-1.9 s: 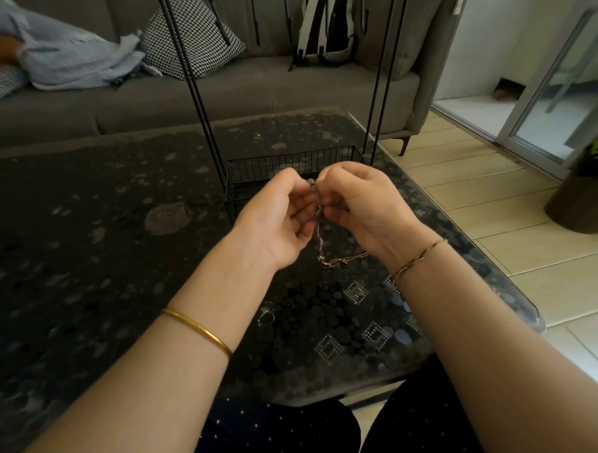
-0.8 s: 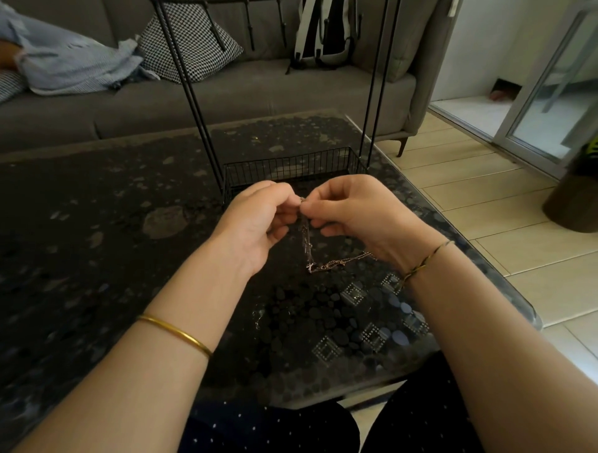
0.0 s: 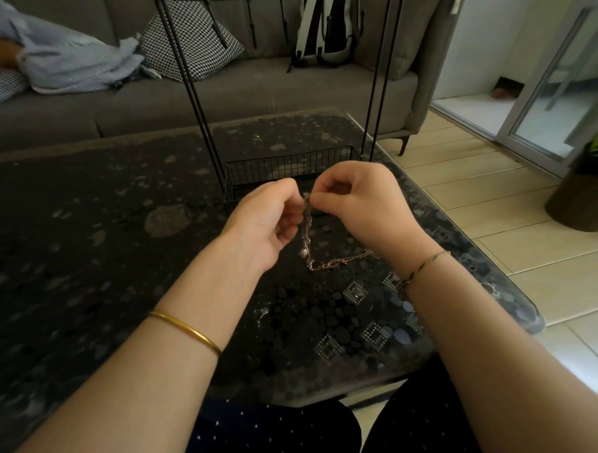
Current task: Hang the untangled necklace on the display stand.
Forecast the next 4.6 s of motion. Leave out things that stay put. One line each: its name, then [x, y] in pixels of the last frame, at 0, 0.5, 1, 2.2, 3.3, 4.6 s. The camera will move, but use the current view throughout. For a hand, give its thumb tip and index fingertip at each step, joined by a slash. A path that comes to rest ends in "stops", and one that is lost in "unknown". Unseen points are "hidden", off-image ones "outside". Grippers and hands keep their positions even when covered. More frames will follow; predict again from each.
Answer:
left hand: [300, 204]/[302, 197] [301, 200]/[305, 195] [317, 200]/[323, 198] [301, 212]/[304, 215] [310, 209]/[314, 216] [305, 208]/[311, 207]
right hand: [310, 193]/[311, 196] [308, 198]/[309, 200] [319, 199]/[316, 204] [315, 205]/[312, 215] [324, 202]/[324, 203] [321, 209]/[321, 213]

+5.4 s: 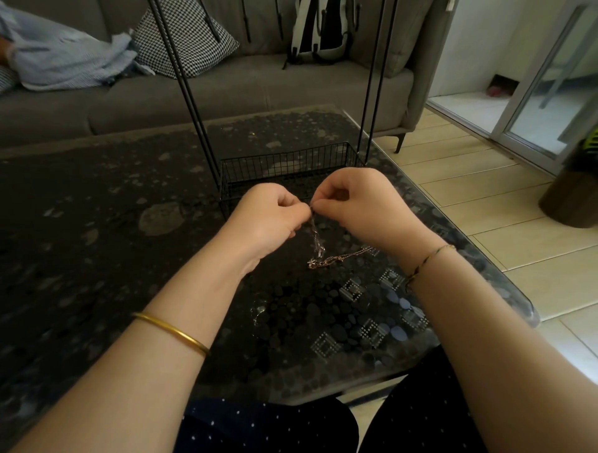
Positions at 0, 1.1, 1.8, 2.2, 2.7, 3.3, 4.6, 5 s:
tangled silver chain necklaces: [318, 245] [314, 246] [313, 244] [302, 243] [298, 244] [319, 243] [310, 234] [311, 238]
left hand: [305, 208]/[308, 214] [317, 212]/[319, 204] [308, 210]/[317, 205] [299, 202]/[303, 207] [299, 203]/[303, 203] [311, 211]/[308, 222] [290, 193]/[297, 190] [296, 199]/[301, 200]
right hand: [314, 199]/[311, 203] [317, 199]/[314, 210] [320, 191]/[316, 208] [314, 207]/[315, 222] [317, 215]/[314, 212] [324, 195]/[319, 198] [314, 204]/[307, 201] [325, 189]/[314, 189]

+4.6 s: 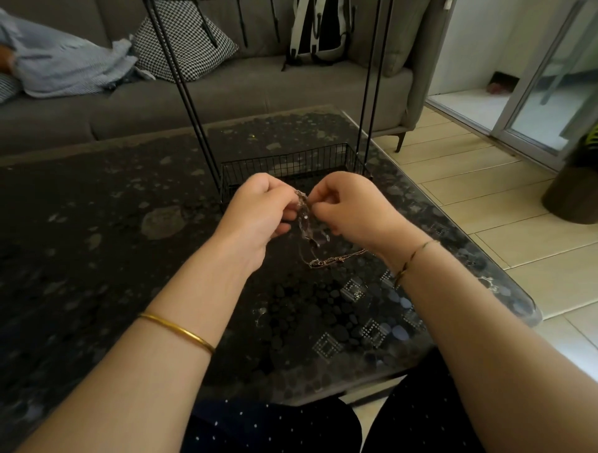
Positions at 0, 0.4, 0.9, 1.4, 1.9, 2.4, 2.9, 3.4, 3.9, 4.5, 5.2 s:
left hand: [290, 195]/[296, 191] [296, 200]/[301, 201] [287, 197]/[296, 197] [290, 194]/[296, 195] [297, 200]/[302, 197] [301, 201]/[307, 196] [293, 199]/[303, 190] [305, 197]/[314, 193] [307, 196]/[309, 197] [306, 191]/[309, 199] [300, 192]/[298, 190]
right hand: [314, 205]/[307, 202] [324, 190]/[313, 190] [326, 202]/[309, 204] [302, 203]/[304, 209] [311, 212]/[310, 214] [309, 202]/[309, 209] [307, 199]/[310, 207] [314, 194]/[316, 204] [315, 191]/[314, 202] [318, 190]/[315, 202] [326, 185]/[322, 199]

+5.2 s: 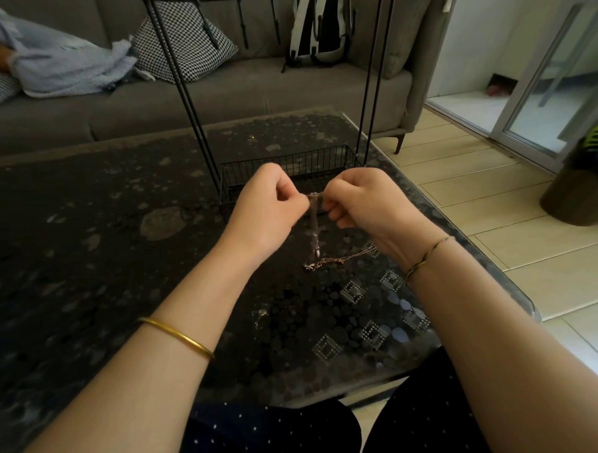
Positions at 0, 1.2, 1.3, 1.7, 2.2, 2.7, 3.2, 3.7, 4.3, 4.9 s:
tangled silver chain necklaces: [316, 243] [313, 245] [302, 242] [308, 246] [307, 240] [304, 241] [308, 248] [318, 250] [328, 245] [321, 240]
left hand: [299, 194]/[298, 192] [299, 203]/[294, 203] [295, 200]/[293, 199] [290, 188]/[291, 191] [286, 186]/[290, 187] [306, 188]/[313, 193] [302, 192]/[308, 197] [309, 204]/[306, 209] [314, 214]/[307, 216] [300, 210]/[306, 203]
right hand: [326, 186]/[322, 200] [323, 192]/[316, 200] [323, 190]/[318, 198] [300, 202]/[294, 204] [308, 202]/[311, 204] [317, 190]/[314, 192] [309, 202]/[305, 215] [312, 203]/[313, 214] [310, 204]/[311, 214] [318, 196]/[319, 200]

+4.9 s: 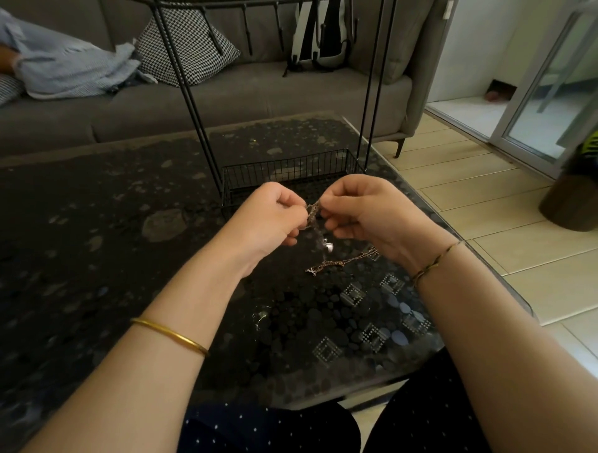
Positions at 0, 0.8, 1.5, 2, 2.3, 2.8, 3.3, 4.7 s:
tangled silver chain necklaces: [322, 243] [310, 242] [339, 261] [298, 250] [308, 250] [303, 250] [296, 252] [315, 249]
left hand: [301, 214]/[308, 207] [308, 204]/[311, 208] [299, 187]/[307, 185] [296, 195]/[300, 201] [303, 204]/[307, 221] [328, 224]/[316, 218] [312, 211]/[314, 213] [306, 211]/[312, 213]
right hand: [319, 199]/[320, 203] [327, 180]/[321, 191] [313, 219]/[312, 223] [322, 205]/[326, 210] [323, 199]/[326, 202] [344, 188]/[338, 185] [341, 189]/[333, 193] [330, 209]/[327, 203]

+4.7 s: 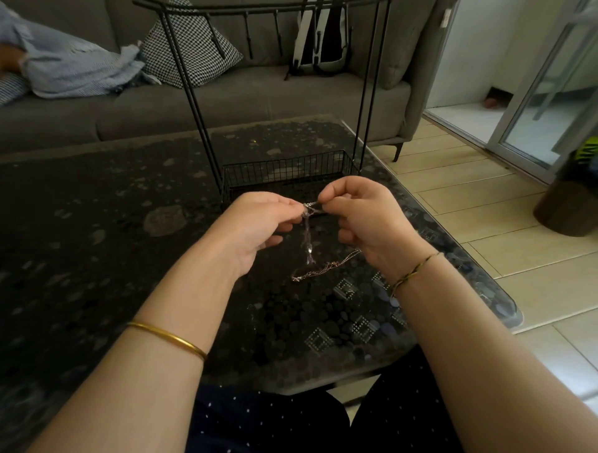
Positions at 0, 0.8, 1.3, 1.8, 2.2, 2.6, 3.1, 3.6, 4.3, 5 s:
tangled silver chain necklaces: [309, 243] [298, 245] [307, 247] [280, 246] [310, 235] [320, 243] [304, 242] [281, 245] [273, 246] [295, 256]
left hand: [301, 207]/[306, 208] [300, 214]/[297, 212] [292, 210]/[299, 209] [270, 185]/[280, 184] [291, 199]/[298, 207] [320, 210]/[326, 217] [300, 200]/[303, 209] [277, 196]/[287, 201] [284, 194]/[289, 199] [287, 201]/[291, 208]
right hand: [324, 206]/[321, 199] [306, 201]/[305, 202] [332, 192]/[330, 192] [318, 211]/[314, 215] [344, 190]/[343, 192] [344, 179]/[337, 186] [342, 189]/[337, 187] [304, 234]/[311, 212] [325, 213]/[312, 214] [281, 219]/[286, 212]

